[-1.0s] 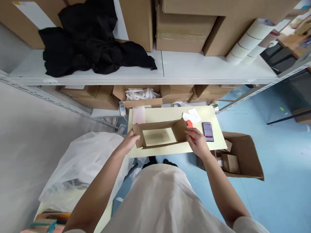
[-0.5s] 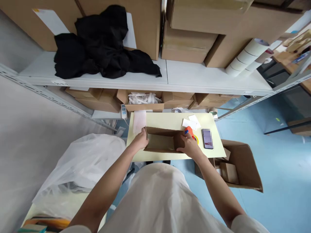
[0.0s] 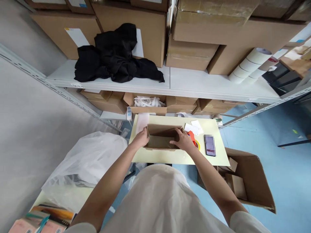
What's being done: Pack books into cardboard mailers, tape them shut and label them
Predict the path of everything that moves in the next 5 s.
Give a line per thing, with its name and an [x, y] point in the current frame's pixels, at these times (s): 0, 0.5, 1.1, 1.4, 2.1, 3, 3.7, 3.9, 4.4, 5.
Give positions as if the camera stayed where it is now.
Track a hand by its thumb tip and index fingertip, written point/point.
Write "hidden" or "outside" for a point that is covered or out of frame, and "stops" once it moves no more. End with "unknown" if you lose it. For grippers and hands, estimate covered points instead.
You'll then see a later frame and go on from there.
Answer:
blue and orange tape dispenser: [193, 139] [193, 139] [193, 139] [193, 139] [193, 139] [193, 139] [192, 139] [192, 140] [179, 131] [175, 134]
left hand: [148, 138]/[147, 128] [155, 139]/[151, 131] [148, 147]/[148, 138] [150, 138]/[149, 140] [151, 136]/[145, 123] [151, 141]/[152, 132] [159, 146]/[157, 133] [159, 148]/[157, 133] [159, 149]/[157, 136] [160, 131]/[160, 128]
right hand: [170, 142]/[176, 129] [172, 146]/[176, 128] [177, 152]/[175, 143] [177, 140]/[175, 143] [176, 137]/[186, 123] [178, 142]/[179, 134] [187, 142]/[188, 144] [184, 142]/[187, 144] [188, 126]/[191, 134] [181, 128]/[185, 135]

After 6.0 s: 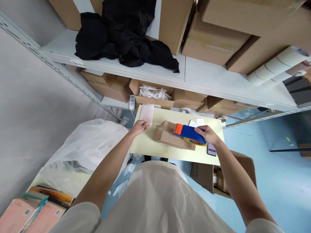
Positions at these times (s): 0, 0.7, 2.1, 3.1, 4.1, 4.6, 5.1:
small brown cardboard mailer box: [174, 137] [172, 139] [171, 136] [164, 136] [166, 137] stops
blue and orange tape dispenser: [190, 135] [183, 135] [200, 139] [206, 139] [197, 145] stops
left hand: [148, 123]/[148, 127] [153, 137]/[151, 131] [186, 150]/[189, 131] [185, 149]/[184, 142] [152, 144]/[146, 130] [157, 129]/[156, 123] [153, 132]/[151, 129]
right hand: [193, 130]/[197, 136] [186, 129]/[190, 136] [202, 136]/[206, 140] [191, 138]/[192, 137] [181, 153]/[190, 137] [190, 130]/[188, 128] [187, 137]/[186, 133]

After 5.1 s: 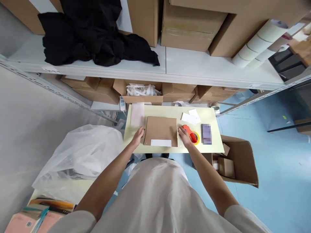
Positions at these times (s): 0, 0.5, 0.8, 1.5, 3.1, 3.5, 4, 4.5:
pale pink wrapped book: [138, 115] [138, 115] [138, 115] [138, 115] [131, 111] [146, 120] [162, 132] [156, 128]
left hand: [143, 130]/[143, 127] [144, 140]/[146, 138] [141, 126]/[141, 127] [153, 141]/[147, 126] [128, 123]/[127, 119] [130, 122]/[132, 117] [152, 128]/[155, 123] [140, 134]/[135, 127]
right hand: [179, 130]/[178, 126] [176, 143]/[176, 136] [187, 129]/[186, 124] [172, 144]/[180, 131] [170, 142]/[179, 126] stops

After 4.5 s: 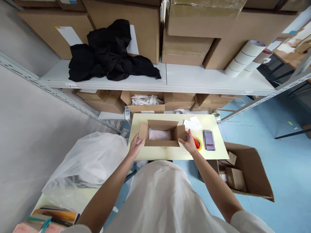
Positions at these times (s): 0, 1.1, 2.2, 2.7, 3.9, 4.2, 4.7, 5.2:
small brown cardboard mailer box: [162, 133] [162, 132] [163, 134] [163, 136] [161, 140] stops
blue and orange tape dispenser: [195, 142] [195, 142] [192, 139] [189, 136] [173, 134] [173, 134] [170, 135] [174, 136]
left hand: [144, 139]/[139, 133] [150, 137]/[142, 129] [161, 142]/[160, 130] [161, 145]/[161, 133] [160, 132]/[160, 135] [157, 131]/[159, 134] [155, 133]/[155, 136] [143, 139]/[142, 142]

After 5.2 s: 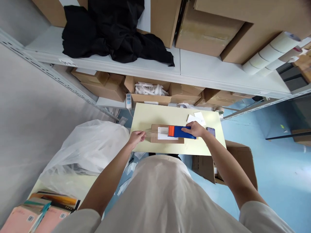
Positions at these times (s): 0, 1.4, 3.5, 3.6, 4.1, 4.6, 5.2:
small brown cardboard mailer box: [167, 135] [169, 132] [167, 132] [168, 132] [167, 129] [165, 126] [163, 125]
blue and orange tape dispenser: [182, 132] [196, 134] [197, 137] [197, 137] [197, 137] [197, 137] [195, 136]
left hand: [148, 132]/[146, 134] [164, 143]/[164, 124] unknown
right hand: [181, 130]/[191, 133] [196, 132]/[203, 135] [184, 146]/[188, 132] [179, 146]/[183, 131] [178, 131]/[179, 128] [179, 132]/[182, 127] [190, 139]/[191, 140]

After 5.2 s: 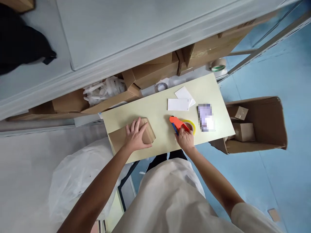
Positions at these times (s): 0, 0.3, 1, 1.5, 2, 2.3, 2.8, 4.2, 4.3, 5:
small brown cardboard mailer box: [131, 136] [133, 134] [144, 136] [136, 138] [133, 141] [130, 143] [136, 136] [137, 135] [138, 134] [133, 134]
blue and orange tape dispenser: [182, 126] [176, 132] [175, 130] [166, 148] [161, 148] [161, 150] [157, 138] [168, 155] [167, 146] [166, 155]
left hand: [151, 146]/[148, 123] [157, 127]/[153, 114] [163, 119]/[158, 122] [148, 126]/[145, 124] [148, 131]/[150, 122] [139, 146]/[147, 135] [140, 128]/[142, 117] [144, 124]/[139, 112] [139, 122]/[130, 112] [149, 130]/[143, 113]
right hand: [176, 134]/[180, 132] [182, 138]/[181, 136] [179, 129]/[177, 136] [166, 140]/[163, 144] [162, 141]/[158, 145] [163, 142]/[158, 143] [162, 128]/[156, 131] [172, 163]/[170, 145] [171, 153]/[171, 136] [170, 163]/[169, 146]

